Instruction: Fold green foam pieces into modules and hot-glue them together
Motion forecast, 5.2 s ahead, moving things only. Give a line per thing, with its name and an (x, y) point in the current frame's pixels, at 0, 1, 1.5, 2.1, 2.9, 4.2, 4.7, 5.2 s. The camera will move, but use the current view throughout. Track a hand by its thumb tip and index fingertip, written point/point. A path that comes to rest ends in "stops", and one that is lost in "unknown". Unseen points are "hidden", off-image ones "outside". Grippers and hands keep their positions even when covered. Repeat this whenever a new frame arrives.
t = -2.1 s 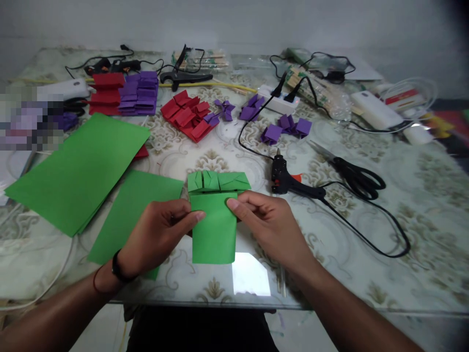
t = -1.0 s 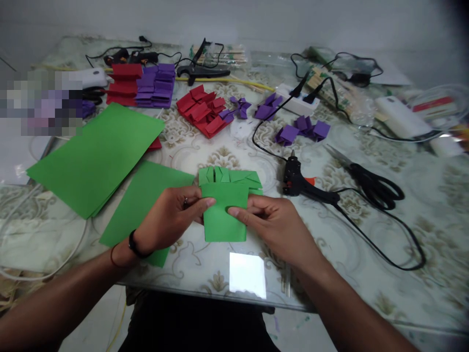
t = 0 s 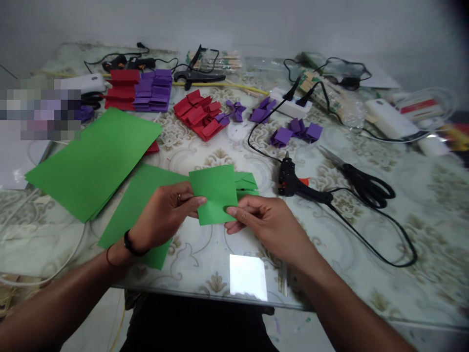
small creased green sheet: (215, 195) (220, 220) (216, 242) (204, 226) (217, 232) (211, 218) (220, 229) (240, 197)
right hand: (221, 207)/(234, 222) (228, 211)/(240, 225) (217, 227)/(224, 239) (241, 222)/(248, 230) (222, 223)/(225, 227) (248, 216)/(250, 218) (232, 223)/(231, 227) (263, 184)/(266, 191)

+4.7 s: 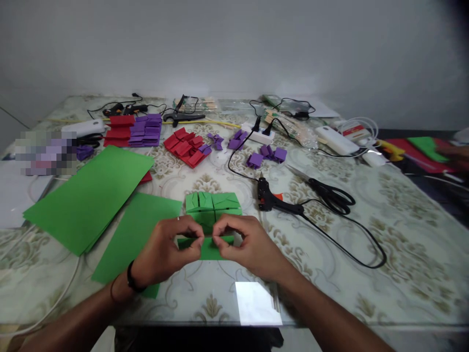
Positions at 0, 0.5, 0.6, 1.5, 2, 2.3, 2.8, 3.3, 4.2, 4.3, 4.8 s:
small creased green sheet: (207, 248) (222, 217) (218, 216) (206, 228) (200, 227) (200, 227) (207, 247) (212, 219) (206, 224) (207, 224) (205, 229)
left hand: (199, 238)/(202, 244) (193, 225)/(187, 235) (205, 238)/(199, 247) (200, 233)/(197, 242) (193, 222)/(196, 215) (188, 220)/(186, 212) (195, 235)/(200, 217) (196, 242)/(196, 219) (198, 226)/(200, 214) (197, 225)/(200, 213) (202, 232)/(211, 216)
right hand: (217, 241)/(216, 245) (238, 205)/(242, 210) (233, 203)/(238, 210) (215, 224)/(220, 230) (219, 219)/(219, 187) (223, 219)/(212, 210) (217, 249)/(208, 240) (219, 224)/(219, 228) (215, 220)/(226, 200) (215, 218)/(223, 195) (212, 220)/(212, 216)

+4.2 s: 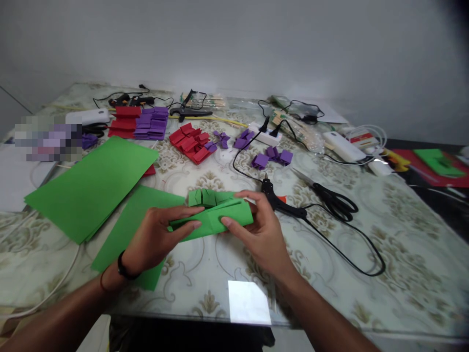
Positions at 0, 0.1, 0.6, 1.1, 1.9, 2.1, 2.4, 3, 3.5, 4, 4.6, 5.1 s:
small creased green sheet: (210, 220) (210, 220) (209, 226) (212, 228) (214, 235) (214, 235) (214, 233) (214, 232) (212, 232) (213, 233) (209, 227) (209, 232)
left hand: (202, 222)/(204, 210) (201, 221)/(204, 209) (205, 228)/(215, 213) (202, 228)/(216, 217) (203, 239)/(225, 220) (205, 239)/(225, 219) (207, 241)/(222, 212) (207, 236)/(228, 223) (208, 236)/(216, 227) (207, 235)/(217, 222) (202, 227)/(214, 212) (204, 236)/(218, 213)
right hand: (221, 216)/(231, 198) (221, 214)/(229, 193) (217, 216)/(216, 213) (228, 207)/(223, 216) (227, 209)/(228, 219) (229, 208)/(229, 218) (227, 209)/(230, 215) (229, 205)/(231, 216) (227, 208)/(230, 220) stops

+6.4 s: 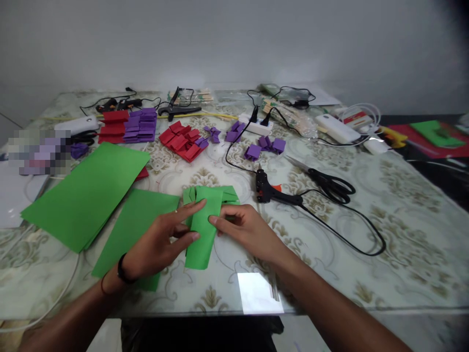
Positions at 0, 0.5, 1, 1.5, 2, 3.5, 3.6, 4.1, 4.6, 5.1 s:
small creased green sheet: (204, 228) (204, 225) (203, 220) (204, 217) (197, 208) (201, 223) (201, 224) (202, 236) (204, 242) (205, 247)
left hand: (201, 233)/(209, 206) (201, 234)/(204, 197) (198, 234)/(201, 194) (200, 236)/(200, 192) (196, 229)/(191, 186) (198, 221)/(189, 234) (198, 223)/(189, 235) (194, 218)/(185, 234) (195, 220)/(185, 237) (196, 222)/(191, 233)
right hand: (202, 219)/(221, 235) (201, 220)/(216, 235) (198, 227)/(215, 236) (200, 226)/(217, 237) (196, 234)/(215, 250) (203, 219)/(216, 234) (202, 218)/(213, 232) (200, 222)/(211, 236) stops

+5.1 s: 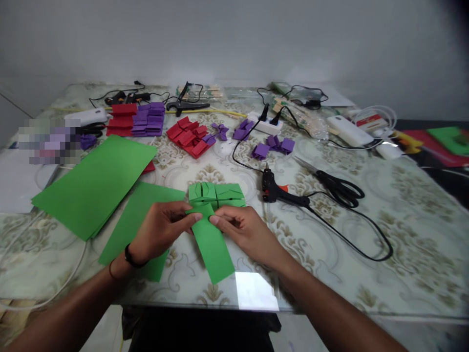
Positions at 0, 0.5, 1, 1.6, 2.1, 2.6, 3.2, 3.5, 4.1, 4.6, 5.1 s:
small creased green sheet: (210, 242) (214, 249) (215, 256) (209, 250) (184, 203) (206, 226) (205, 224) (208, 215) (209, 225) (213, 224) (208, 235)
left hand: (202, 217)/(196, 227) (206, 222)/(200, 228) (208, 229)/(201, 236) (197, 212)/(194, 220) (162, 181)/(160, 184) (197, 212)/(197, 214) (192, 212)/(191, 217) (191, 207)/(191, 212) (202, 226)/(205, 230) (178, 219)/(184, 222) (209, 231)/(211, 230)
right hand: (206, 217)/(219, 232) (207, 215)/(218, 232) (210, 216)/(221, 234) (205, 229)/(214, 235) (233, 212)/(237, 216) (216, 222)/(218, 227) (234, 224)/(234, 229) (233, 207)/(232, 208) (217, 226)/(215, 232) (234, 218)/(235, 223) (218, 230)/(217, 236)

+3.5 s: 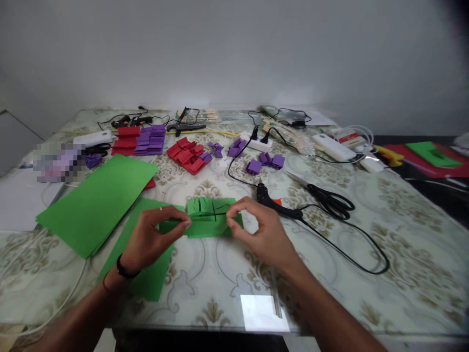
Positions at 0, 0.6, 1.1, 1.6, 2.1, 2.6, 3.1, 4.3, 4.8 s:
small creased green sheet: (206, 229) (207, 240) (211, 238) (207, 250) (197, 220) (210, 234) (217, 228) (210, 250) (207, 258)
left hand: (190, 222)/(190, 226) (200, 241)/(204, 244) (178, 233)/(183, 236) (207, 245)/(210, 244) (186, 215)/(186, 221) (203, 227)/(209, 221) (207, 242)/(213, 221) (198, 227)/(187, 232) unknown
right hand: (230, 221)/(229, 223) (215, 240)/(213, 245) (231, 232)/(231, 237) (216, 244)/(215, 250) (230, 224)/(232, 223) (204, 254)/(200, 218) (204, 245)/(206, 217) (216, 225)/(212, 227) (223, 238)/(208, 229)

